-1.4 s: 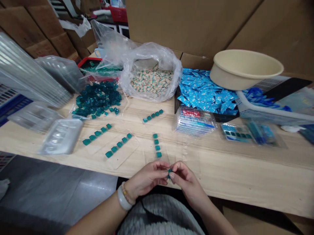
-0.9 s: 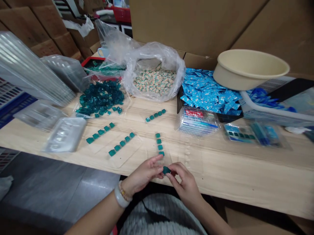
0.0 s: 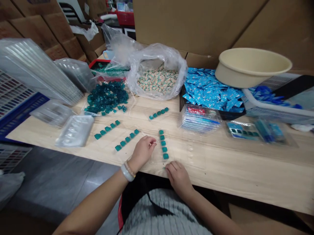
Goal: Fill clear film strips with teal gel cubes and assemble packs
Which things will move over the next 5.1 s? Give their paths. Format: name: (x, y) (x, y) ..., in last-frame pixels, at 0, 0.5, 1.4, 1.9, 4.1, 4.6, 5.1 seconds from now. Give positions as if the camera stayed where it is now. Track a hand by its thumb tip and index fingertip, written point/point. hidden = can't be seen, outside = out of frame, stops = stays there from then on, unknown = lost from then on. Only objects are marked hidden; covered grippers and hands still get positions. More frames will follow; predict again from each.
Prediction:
loose clear plastic bag: (121, 48) (121, 48) (118, 51) (131, 51) (154, 41) (164, 43) (163, 35)
left hand: (157, 143)/(158, 142) (152, 129)/(153, 131) (117, 72)/(116, 71) (114, 78)/(115, 79) unknown
right hand: (167, 168)/(166, 170) (174, 138)/(176, 141) (113, 65)/(112, 65) (127, 66)/(131, 65) (158, 34)/(160, 39) (174, 41)/(175, 47) unknown

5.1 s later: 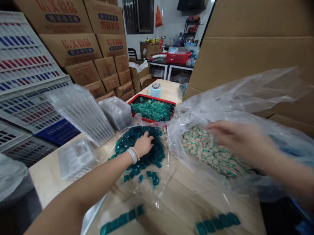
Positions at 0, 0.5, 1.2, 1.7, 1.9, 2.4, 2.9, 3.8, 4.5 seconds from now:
left hand: (153, 146)/(152, 140) (143, 149)/(147, 146) outside unknown

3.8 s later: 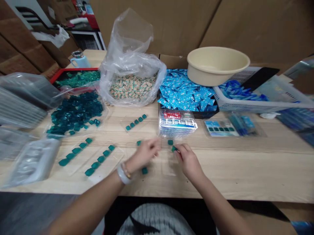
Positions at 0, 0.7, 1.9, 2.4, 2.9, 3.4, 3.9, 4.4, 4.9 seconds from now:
teal gel cube: hidden hidden (123, 125) (182, 162) (173, 153) (170, 153) stops
teal gel cube: hidden hidden (115, 128) (166, 162) (170, 161) (171, 161) (169, 158) (166, 155) (162, 152)
left hand: (157, 147)/(158, 142) (90, 114)/(90, 110) (117, 124)/(120, 129) (171, 159)/(172, 163) (172, 159)/(173, 157) (172, 160)/(172, 155) (160, 157)/(163, 151) (166, 158)/(170, 145) (163, 153)/(166, 152)
right hand: (175, 152)/(171, 151) (148, 141)/(148, 138) (122, 128)/(122, 126) (182, 166)/(179, 162) (177, 156)/(172, 153) (174, 163)/(170, 160) (171, 164)/(165, 161) (167, 159)/(167, 157) (169, 161)/(168, 161)

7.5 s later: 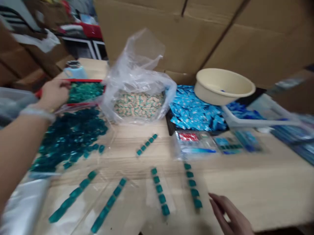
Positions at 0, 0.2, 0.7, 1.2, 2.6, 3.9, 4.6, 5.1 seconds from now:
teal gel cube: (187, 166) (187, 166) (187, 166) (193, 182) (196, 183) (176, 139) hidden hidden
teal gel cube: (189, 174) (189, 174) (189, 174) (201, 190) (204, 190) (184, 140) (192, 143) (216, 128)
teal gel cube: (192, 183) (192, 183) (192, 183) (209, 199) (212, 198) (192, 141) (200, 144) (225, 131)
clear film strip for teal cubes: (192, 184) (192, 184) (192, 185) (204, 196) (211, 200) (192, 140) (199, 143) (225, 129)
clear blister pack with red sachet: (195, 142) (195, 142) (195, 142) (195, 142) (195, 142) (193, 142) (199, 143) (224, 129)
left hand: (75, 89)/(77, 89) (89, 119)/(89, 118) (173, 185)/(175, 175) (196, 187)/(196, 185) (106, 109)/(104, 108) (192, 132)/(188, 129) (198, 143)/(191, 134) (218, 129)/(210, 122)
right hand: (214, 207)/(210, 201) (215, 211)/(208, 203) (187, 186)/(191, 177) (210, 209)/(205, 191) outside/(224, 215) (215, 136)/(211, 135) (225, 141)/(220, 137) (259, 128)/(251, 126)

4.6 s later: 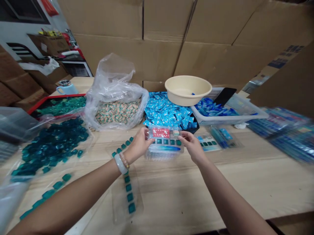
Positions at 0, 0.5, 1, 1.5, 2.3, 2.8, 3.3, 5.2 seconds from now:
teal gel cube: (159, 141) (173, 126) (186, 189) stops
teal gel cube: (166, 142) (180, 127) (193, 189) stops
clear film strip for teal cubes: (165, 141) (180, 126) (192, 188) stops
clear film strip with teal cubes: (129, 188) (129, 188) (134, 194) (136, 197) (162, 165) (170, 144) (162, 144) hidden
clear blister pack with red sachet: (165, 141) (180, 125) (192, 188) stops
left hand: (154, 139)/(150, 132) (159, 124)/(158, 119) (131, 232)/(135, 206) (136, 232)/(140, 195) (148, 159)/(151, 154) (160, 144)/(157, 139) (152, 142)/(148, 138) unknown
right hand: (179, 136)/(179, 133) (197, 121)/(194, 120) unknown

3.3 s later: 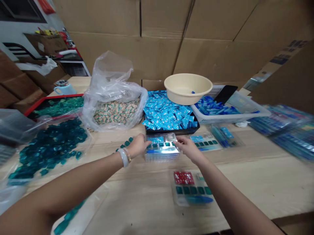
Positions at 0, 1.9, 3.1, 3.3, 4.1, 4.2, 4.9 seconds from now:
clear film strip with teal cubes: (161, 144) hidden (195, 190) stops
clear film strip with teal cubes: (74, 212) (74, 212) (70, 225) (88, 212) (162, 146) (164, 146) (195, 166)
clear blister pack with blue sachet: (162, 146) hidden (194, 189) stops
clear blister pack with blue sachet: hidden (167, 145) (167, 145) (167, 145) (163, 147) (165, 146) (194, 163)

